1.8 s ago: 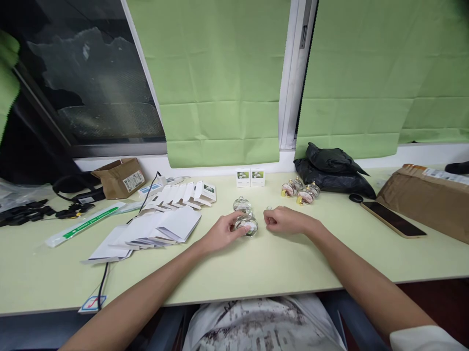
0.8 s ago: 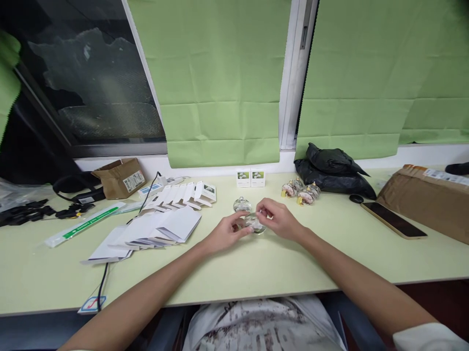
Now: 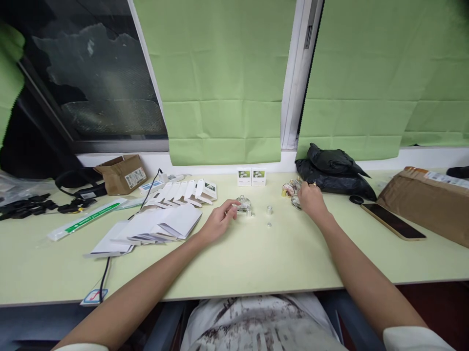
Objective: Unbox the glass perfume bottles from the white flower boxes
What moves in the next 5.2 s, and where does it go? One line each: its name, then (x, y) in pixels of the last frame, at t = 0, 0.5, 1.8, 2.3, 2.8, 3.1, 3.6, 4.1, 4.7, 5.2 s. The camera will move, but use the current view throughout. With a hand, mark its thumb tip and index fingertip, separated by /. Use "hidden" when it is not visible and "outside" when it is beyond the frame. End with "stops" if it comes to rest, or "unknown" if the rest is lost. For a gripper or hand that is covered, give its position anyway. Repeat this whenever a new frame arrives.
round glass perfume bottle: (243, 204) (243, 204) (243, 204) (243, 204) (243, 204) (243, 204) (243, 204) (243, 204) (241, 205) (275, 194)
left hand: (236, 207)/(241, 206) (236, 208)/(241, 207) (237, 209)/(242, 208) (238, 210)/(242, 209) (238, 212)/(243, 210) (238, 212)/(243, 211) (238, 211)/(239, 213) (236, 211)/(233, 197) (232, 209)/(230, 208) (231, 208)/(228, 207)
right hand: (303, 190)/(302, 190) (306, 192)/(304, 190) (277, 207)/(276, 206) (289, 221)/(290, 223) (306, 215)/(306, 215) (305, 211)/(304, 211) (298, 213)/(293, 214) (257, 218)/(259, 211) (240, 198)/(239, 197) (275, 187)/(275, 188)

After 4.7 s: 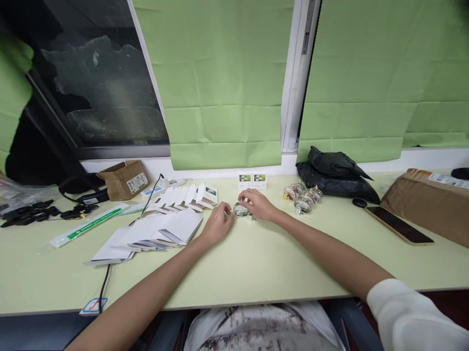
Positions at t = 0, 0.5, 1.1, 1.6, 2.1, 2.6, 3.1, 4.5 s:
round glass perfume bottle: (242, 210) (276, 198) hidden hidden hidden (284, 195) stops
clear bottle cap: (250, 216) (250, 216) (250, 216) (265, 202) hidden hidden hidden hidden
right hand: (242, 202)/(240, 201) (276, 191)/(276, 192) (267, 194)/(268, 191) (266, 204)/(266, 202) (272, 199)/(271, 197) (270, 213)/(268, 213) (291, 210)/(283, 204) (242, 180)/(243, 169)

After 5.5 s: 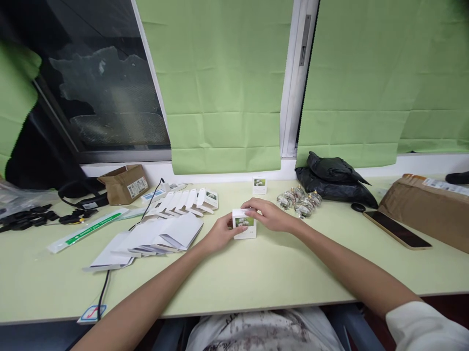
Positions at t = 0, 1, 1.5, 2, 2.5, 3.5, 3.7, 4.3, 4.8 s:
white flower-print box: (244, 224) (241, 217) (244, 214) (248, 221) (246, 217) stops
left hand: (247, 226)/(245, 219) (246, 228)/(237, 198) (249, 229)/(240, 200) (251, 236)/(246, 219) (247, 231)/(244, 218) (245, 232)/(243, 207) (248, 235)/(244, 210) (247, 232)/(245, 210) (246, 229)/(242, 207)
right hand: (248, 213)/(241, 211) (256, 209)/(252, 207) (252, 218)/(248, 207) (260, 212)/(246, 207) (256, 211)/(250, 200) (254, 214)/(251, 205) (254, 218)/(250, 206) (255, 218)/(250, 206) (262, 213)/(252, 200)

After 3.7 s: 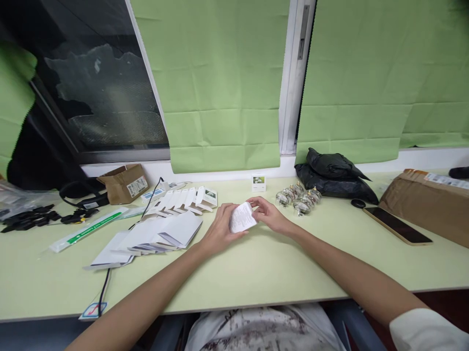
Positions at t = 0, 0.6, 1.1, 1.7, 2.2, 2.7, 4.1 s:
white flower-print box: (243, 217) (243, 217) (242, 214) (239, 212) (241, 215) (241, 218) (223, 208)
left hand: (247, 233)/(242, 208) (246, 230)/(243, 208) (245, 227)/(240, 205) (243, 223)/(238, 203) (243, 227)/(241, 205) (243, 230)/(243, 208) (222, 215)/(223, 202)
right hand: (253, 216)/(248, 204) (254, 216)/(248, 204) (261, 211)/(250, 198) (254, 210)/(252, 213) (254, 212)/(255, 215) (258, 215)/(259, 219) (275, 212)/(274, 214)

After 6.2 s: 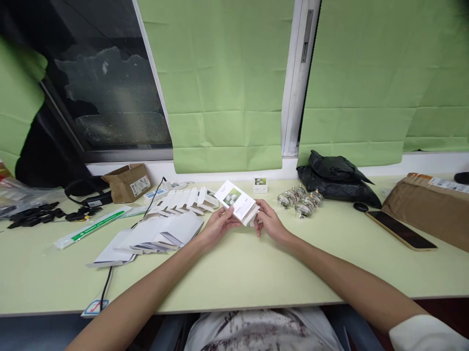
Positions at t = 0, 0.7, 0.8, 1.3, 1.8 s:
right hand: (256, 216)/(250, 205) (246, 219)/(248, 208) (243, 224)/(245, 210) (251, 216)/(248, 210) (252, 211)/(253, 215)

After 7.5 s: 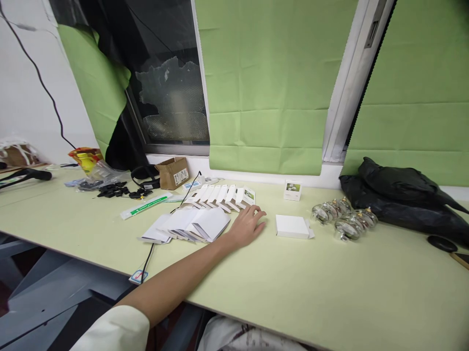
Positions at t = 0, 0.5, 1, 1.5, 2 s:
left hand: (264, 223)/(267, 216) (265, 224)/(267, 216) (270, 224)/(275, 218) (279, 237)/(281, 215) (278, 244)/(282, 218)

